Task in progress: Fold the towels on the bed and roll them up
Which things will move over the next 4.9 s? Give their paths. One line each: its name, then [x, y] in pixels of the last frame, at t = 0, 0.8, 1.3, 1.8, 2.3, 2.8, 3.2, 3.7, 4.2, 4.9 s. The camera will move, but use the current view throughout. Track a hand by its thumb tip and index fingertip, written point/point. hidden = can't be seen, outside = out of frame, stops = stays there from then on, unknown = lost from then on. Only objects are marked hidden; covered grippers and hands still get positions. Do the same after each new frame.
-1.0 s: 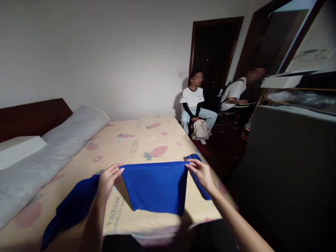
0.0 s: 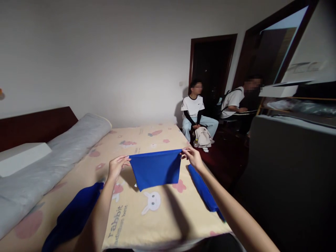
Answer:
blue towel: [156, 169] [164, 202] stops
right hand: [182, 149]/[182, 152] [199, 224]/[194, 225] [199, 231]/[195, 231] [172, 212]/[166, 201] [172, 214]/[174, 202] [166, 212]/[164, 200] [164, 215]/[163, 203] [175, 217]/[176, 204] [168, 218]/[165, 205] [179, 219]/[180, 206]

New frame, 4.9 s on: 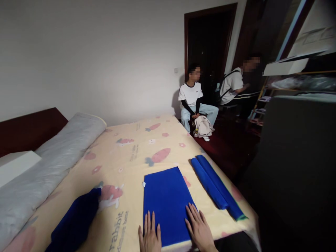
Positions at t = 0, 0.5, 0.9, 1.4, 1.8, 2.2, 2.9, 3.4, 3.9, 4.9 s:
left hand: [156, 226]/[153, 214] [161, 212]/[160, 200] [158, 209]/[158, 197] [152, 205]/[151, 194] [160, 186]/[160, 177] [155, 182]/[153, 175] [166, 223]/[165, 209] outside/[173, 226] outside/[159, 236] [143, 237]/[143, 235]
right hand: [185, 221]/[186, 206] [172, 212]/[170, 199] [174, 205]/[175, 192] [181, 198]/[183, 185] [166, 186]/[163, 177] [173, 177]/[176, 170] [181, 217]/[178, 203] [183, 248]/[170, 227] [199, 239]/[188, 231] [198, 220]/[199, 223]

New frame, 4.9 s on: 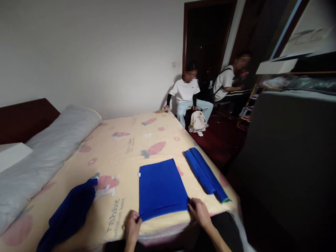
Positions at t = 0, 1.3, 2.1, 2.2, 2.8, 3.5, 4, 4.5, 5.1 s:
left hand: [139, 218]/[139, 217] [171, 226]/[171, 210] [164, 225]/[163, 209] [161, 225]/[161, 210] [143, 223]/[149, 213] [138, 224]/[143, 223] [135, 222]/[137, 217] [163, 221]/[166, 213] [147, 215]/[148, 212]
right hand: [189, 203]/[189, 206] [171, 221]/[167, 208] [183, 217]/[181, 203] [184, 217]/[182, 204] [191, 210]/[184, 203] [191, 208]/[189, 210] [193, 207]/[190, 203] [190, 210]/[185, 206] [168, 226]/[163, 210]

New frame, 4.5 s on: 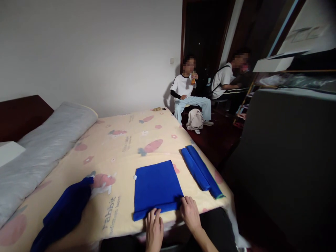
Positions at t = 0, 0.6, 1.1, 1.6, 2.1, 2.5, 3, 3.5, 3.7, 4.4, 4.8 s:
left hand: [158, 218]/[161, 209] [143, 211]/[144, 209] [148, 217]/[148, 205] [159, 213]/[161, 203] [150, 209]/[151, 201] [143, 211]/[144, 201] [155, 212]/[156, 200] [148, 218]/[153, 208] [146, 220]/[151, 209] [137, 217]/[144, 210] [136, 218]/[141, 215]
right hand: [185, 206]/[180, 203] [164, 222]/[158, 207] [172, 212]/[168, 201] [162, 214]/[157, 204] [166, 207]/[162, 198] [172, 203]/[171, 194] [164, 210]/[160, 198] [176, 214]/[166, 205] [180, 213]/[171, 204] [182, 205]/[176, 202] [180, 201]/[177, 204]

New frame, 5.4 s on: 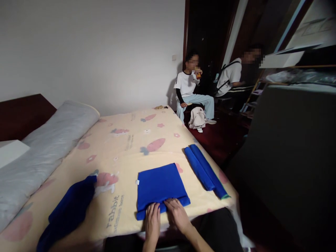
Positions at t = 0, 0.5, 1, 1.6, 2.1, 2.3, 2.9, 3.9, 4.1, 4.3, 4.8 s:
left hand: [157, 209]/[159, 203] [156, 209]/[159, 201] [150, 209]/[153, 199] [147, 209]/[147, 199] [157, 217]/[158, 204] [147, 217]/[150, 204] [139, 213]/[143, 203] [155, 209]/[159, 201] [152, 206]/[154, 200] [140, 210]/[140, 204] [149, 208]/[150, 198]
right hand: [170, 208]/[162, 202] [167, 211]/[159, 200] [175, 200]/[171, 192] [181, 197]/[179, 188] [174, 212]/[168, 199] [183, 209]/[174, 198] [185, 204]/[178, 195] [172, 207]/[164, 201] [170, 205]/[165, 197] [180, 197]/[179, 190] [174, 197]/[172, 190]

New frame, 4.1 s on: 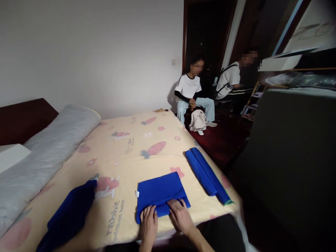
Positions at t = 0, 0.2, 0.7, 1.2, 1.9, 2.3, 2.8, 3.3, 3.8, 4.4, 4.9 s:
left hand: [153, 213]/[155, 206] [141, 217]/[141, 210] [151, 215]/[151, 204] [160, 211]/[161, 200] [153, 211]/[154, 201] [157, 212]/[161, 201] [155, 213]/[157, 204] [155, 215]/[159, 209] [145, 220]/[147, 212] [146, 222]/[151, 208] [144, 218]/[150, 206]
right hand: [172, 211]/[166, 203] [183, 203]/[181, 195] [176, 203]/[174, 196] [165, 209]/[162, 199] [168, 204]/[166, 195] [170, 204]/[168, 195] [175, 201]/[173, 194] [176, 209]/[170, 200] [179, 209]/[175, 197] [187, 217]/[176, 202] [183, 207]/[175, 199]

